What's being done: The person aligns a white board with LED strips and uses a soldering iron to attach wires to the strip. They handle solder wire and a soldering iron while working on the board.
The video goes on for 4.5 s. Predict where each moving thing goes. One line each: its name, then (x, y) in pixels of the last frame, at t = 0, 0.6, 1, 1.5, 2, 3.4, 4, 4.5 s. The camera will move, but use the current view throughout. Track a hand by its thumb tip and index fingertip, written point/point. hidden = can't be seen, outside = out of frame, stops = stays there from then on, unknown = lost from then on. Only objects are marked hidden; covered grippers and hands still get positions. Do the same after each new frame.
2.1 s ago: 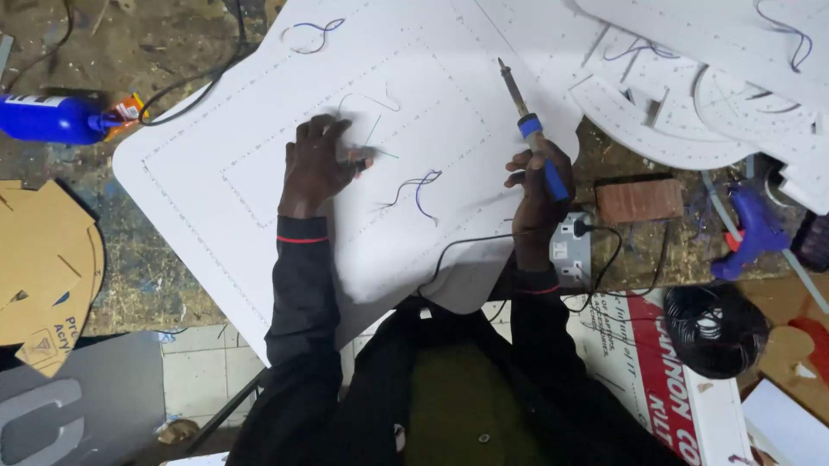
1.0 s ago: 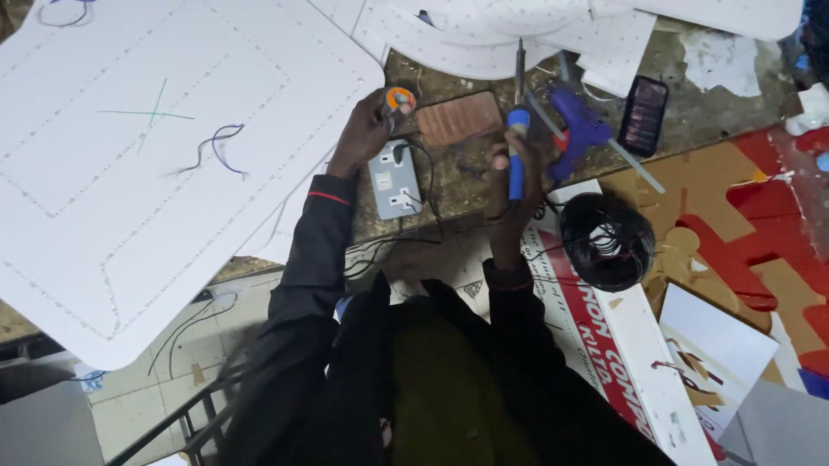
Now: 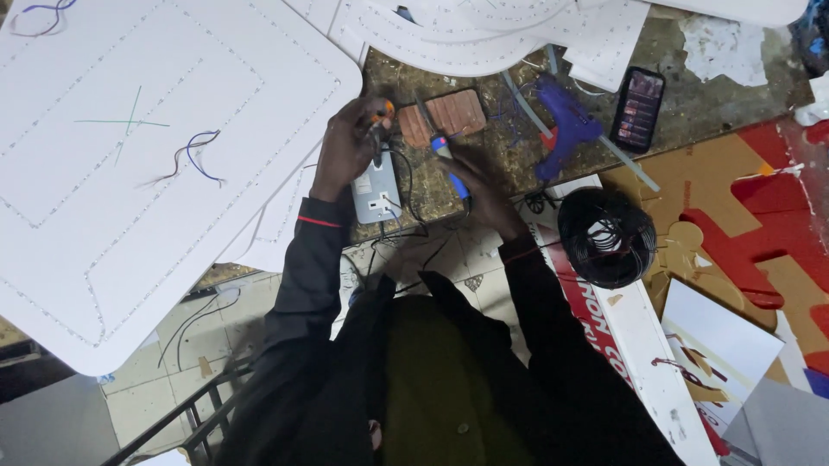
blue-handled soldering iron: (440, 146) (442, 148) (433, 127) (429, 114) (432, 116) stops
left hand: (395, 119)/(389, 105) (397, 144)/(395, 132) (395, 139)/(397, 128) (392, 140)/(393, 134) (384, 146)/(382, 138) (179, 271)/(196, 259) (166, 275)/(184, 265) (165, 275)/(178, 267)
right hand: (453, 191)/(432, 161) (459, 184)/(433, 163) (442, 157)/(429, 137) (439, 142)/(434, 120) (447, 145)/(444, 128) (206, 252)/(212, 233) (251, 233)/(262, 207) (251, 229)/(256, 206)

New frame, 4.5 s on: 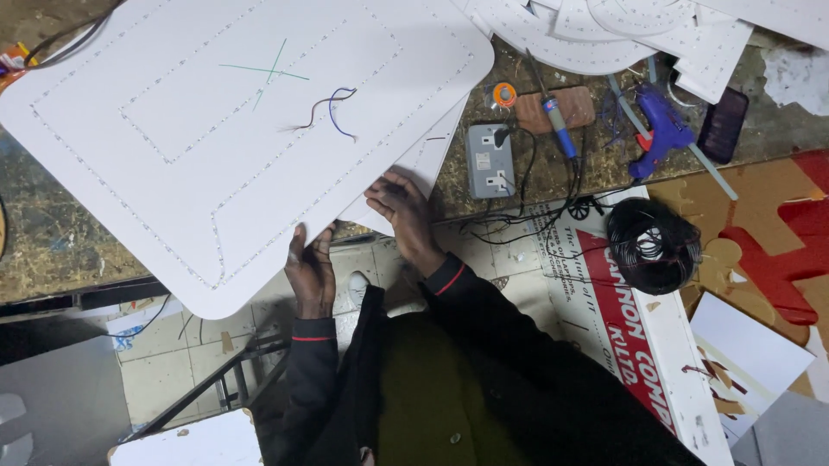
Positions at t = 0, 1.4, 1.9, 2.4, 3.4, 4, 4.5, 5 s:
white LED board with attached wires: (271, 73) (279, 98) (261, 102) outside outside outside outside outside
left hand: (299, 228)/(306, 223) (302, 233)/(311, 218) (292, 223)/(277, 207) (285, 210)/(259, 183) (545, 57)/(551, 48) outside/(611, 2) outside (548, 18)/(529, 7)
right hand: (382, 192)/(383, 172) (370, 190)/(369, 182) (339, 180)/(331, 169) (352, 163)/(350, 134) (682, 78)/(685, 79) (689, 52)/(700, 50) (654, 53)/(668, 47) (643, 65)/(634, 54)

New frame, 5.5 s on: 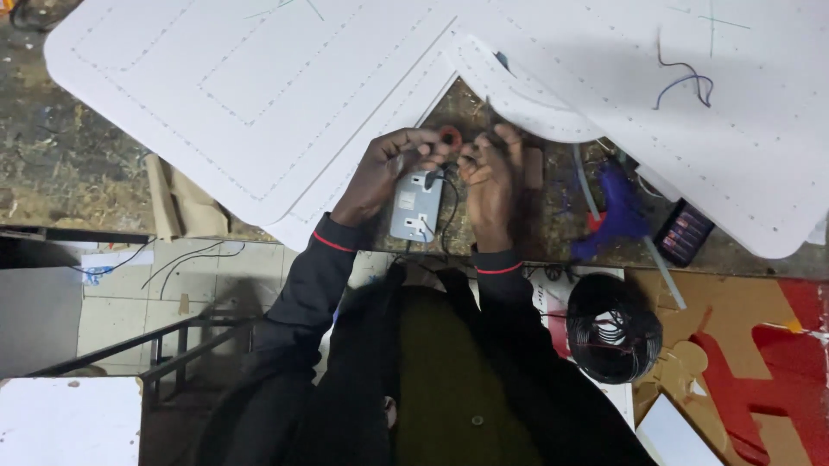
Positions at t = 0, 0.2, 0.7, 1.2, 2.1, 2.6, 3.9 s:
white LED board with green cross: (272, 52) (272, 52) (272, 52) (272, 52) (272, 52) (272, 52) (227, 48)
left hand: (428, 149)/(441, 137) (356, 156)/(365, 143) (242, 165)/(246, 155) (261, 190)/(259, 177) (196, 203)/(176, 181) (186, 201)/(173, 180) (107, 172)/(106, 166)
right hand: (485, 144)/(499, 128) (406, 147)/(415, 130) (302, 164)/(335, 145) (309, 157)/(330, 137) (309, 165)/(327, 148) (309, 168)/(329, 153) (269, 167)/(274, 162)

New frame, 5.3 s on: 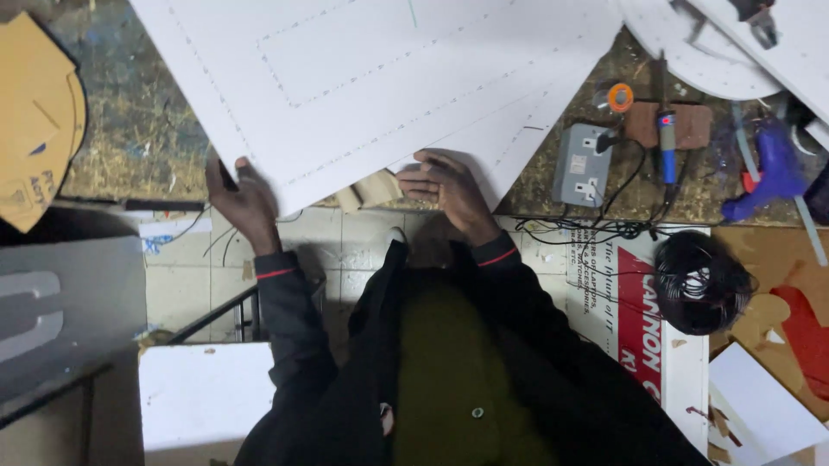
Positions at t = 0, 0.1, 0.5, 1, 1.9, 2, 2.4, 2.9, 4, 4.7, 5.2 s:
white LED board with green cross: (376, 45) (370, 48) (392, 21) stops
left hand: (237, 154)/(213, 144) (240, 148)/(206, 137) (390, 180)/(384, 148) (396, 184)/(390, 148) (473, 147)/(465, 118) (478, 145)/(470, 115) (490, 141)/(482, 108) (490, 145)/(482, 108) (623, 199)/(625, 175) (641, 196)/(610, 155) (654, 197)/(629, 154)
right hand: (423, 163)/(415, 157) (428, 159)/(416, 154) (403, 157)/(396, 136) (409, 163)/(400, 141) (481, 131)/(481, 102) (482, 134)/(480, 104) (488, 134)/(482, 101) (486, 146)/(489, 106) (684, 212)/(672, 202) (659, 217)/(684, 169) (719, 196)/(728, 177)

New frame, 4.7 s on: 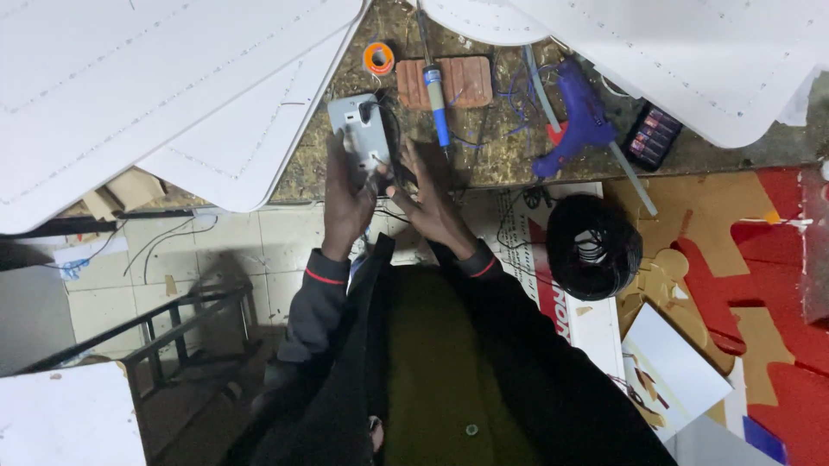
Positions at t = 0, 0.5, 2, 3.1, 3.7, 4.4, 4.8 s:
short blue and black wires: hidden hidden (457, 166) (433, 163) (434, 163) (418, 154) (428, 147)
left hand: (378, 169)/(333, 129) (377, 169)/(340, 127) (449, 171)/(454, 165) (433, 158)/(434, 157) (432, 160)/(434, 161) (415, 151)/(418, 149) (427, 145)/(430, 142)
right hand: (389, 190)/(410, 136) (472, 159)/(473, 138) (508, 157)/(505, 146) (535, 128)/(547, 110) (512, 123)/(539, 94) (519, 94)/(512, 75) (543, 91)/(549, 79)

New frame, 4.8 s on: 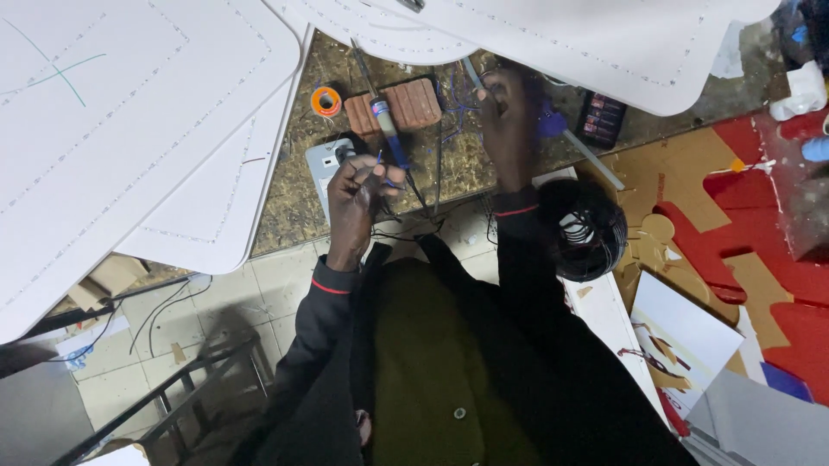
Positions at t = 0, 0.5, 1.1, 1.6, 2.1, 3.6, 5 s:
short blue and black wires: (382, 170) (416, 139) (411, 135) (352, 152) (352, 148) (152, 194) (45, 94)
left hand: (380, 168)/(384, 164) (417, 139)/(418, 137) (401, 121)/(407, 119) (334, 136)/(334, 132) (328, 154)/(330, 141) (127, 215)/(117, 195) (315, 126)/(327, 88)
right hand: (482, 93)/(485, 81) (490, 124)/(494, 119) (456, 141)/(455, 135) (452, 126)/(448, 123) (348, 140)/(348, 131) (142, 214)/(138, 211) (371, 131)/(390, 103)

